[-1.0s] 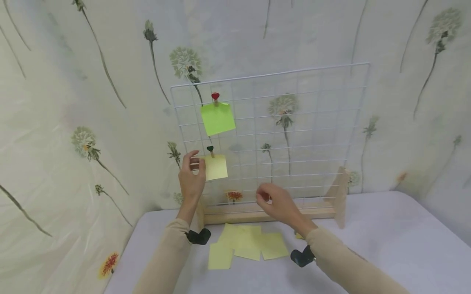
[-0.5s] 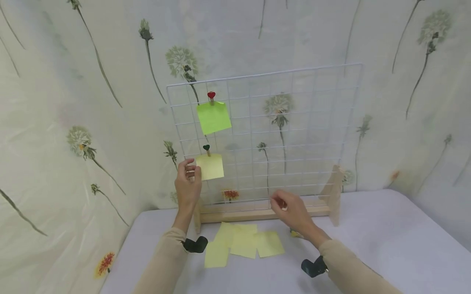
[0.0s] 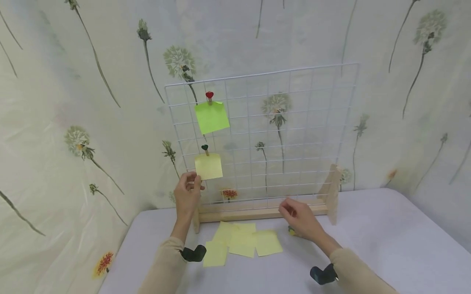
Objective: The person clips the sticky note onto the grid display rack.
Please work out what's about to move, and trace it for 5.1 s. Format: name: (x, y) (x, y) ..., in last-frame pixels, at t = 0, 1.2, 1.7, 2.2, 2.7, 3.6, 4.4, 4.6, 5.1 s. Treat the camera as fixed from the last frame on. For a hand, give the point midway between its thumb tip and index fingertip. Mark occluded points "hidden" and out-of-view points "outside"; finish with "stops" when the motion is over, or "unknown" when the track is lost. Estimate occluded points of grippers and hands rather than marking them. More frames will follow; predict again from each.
left hand: (210, 174) (218, 219) (219, 225) (223, 231) (223, 234) (229, 237) (232, 242) (233, 241) (228, 237)
right hand: (287, 208) (313, 216) (322, 221) (319, 220) (316, 222) (317, 223) (317, 224) (318, 224) (321, 227)

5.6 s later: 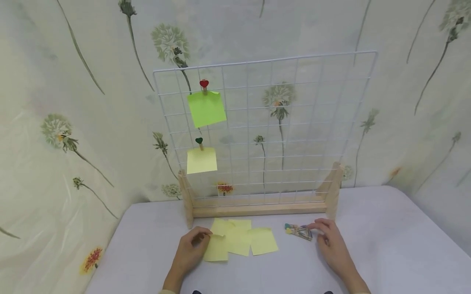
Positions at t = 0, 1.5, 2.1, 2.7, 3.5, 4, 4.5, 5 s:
pale yellow sticky note: (216, 248) (216, 245) (214, 244) (214, 243) (214, 236) (217, 227) (217, 214) (215, 204)
wooden clip with blue heart: hidden (308, 233) (307, 233) (310, 232) (316, 226) (312, 229) stops
left hand: (220, 232) (219, 229) (217, 228) (217, 227) (215, 219) (220, 211) (219, 199) (216, 191)

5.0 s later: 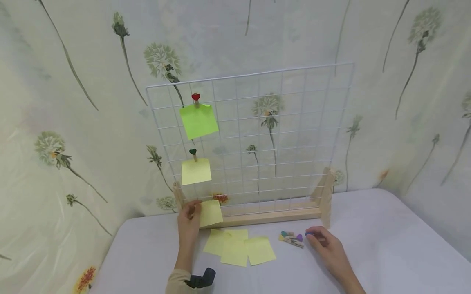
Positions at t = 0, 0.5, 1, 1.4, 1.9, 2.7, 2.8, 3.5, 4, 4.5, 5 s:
pale yellow sticky note: (210, 213) (212, 209) (213, 208) (214, 202) (217, 198) stops
wooden clip with blue heart: (308, 234) (309, 235) (309, 233) (308, 234) (306, 236) (306, 236) (305, 236) (304, 231) (284, 223) (267, 207) (261, 202)
left hand: (211, 200) (213, 196) (213, 194) (215, 190) (219, 186) stops
right hand: (313, 229) (313, 229) (313, 229) (313, 230) (313, 230) (311, 231) (311, 230) (312, 228) (294, 218) (276, 204) (270, 198)

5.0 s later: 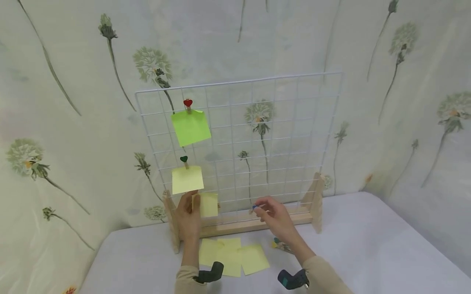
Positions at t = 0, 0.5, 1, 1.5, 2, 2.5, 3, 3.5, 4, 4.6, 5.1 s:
wooden clip with blue heart: (254, 208) (239, 204) (228, 201) (222, 196) (212, 192) (207, 192) stops
right hand: (263, 204) (248, 201) (238, 197) (231, 193) (222, 189) (217, 188) stops

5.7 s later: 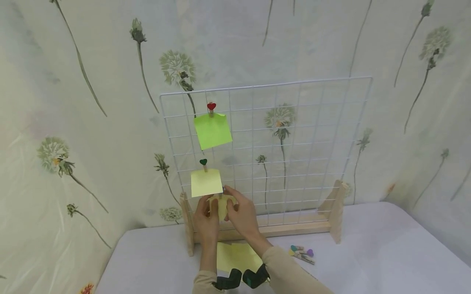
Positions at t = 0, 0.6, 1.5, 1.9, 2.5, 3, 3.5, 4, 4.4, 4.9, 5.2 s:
left hand: (225, 195) (225, 195) (223, 195) (223, 195) (225, 197) (224, 198) (225, 202) (228, 208) (229, 211) (242, 220) (255, 226)
right hand: (236, 192) (238, 194) (248, 212) (255, 214) (264, 218) (274, 224) (286, 227) (295, 231) (302, 231) (310, 230) (319, 231)

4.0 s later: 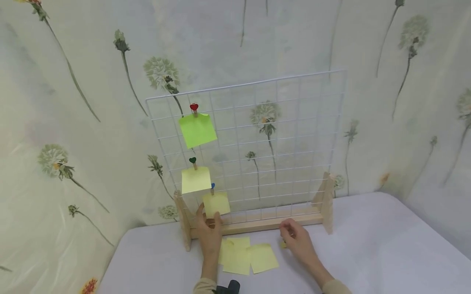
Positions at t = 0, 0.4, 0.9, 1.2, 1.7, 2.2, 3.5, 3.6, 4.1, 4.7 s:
pale yellow sticky note: (264, 258) (264, 258) (264, 258) (264, 258) (264, 258) (264, 258) (264, 258) (265, 259) (262, 255) (257, 248)
left hand: (221, 205) (221, 207) (236, 216) (248, 221) (253, 227) (258, 232) (260, 242) (260, 241) (259, 237) (256, 229)
right hand: (287, 225) (294, 224) (302, 223) (311, 224) (315, 225) (311, 225) (308, 237) stops

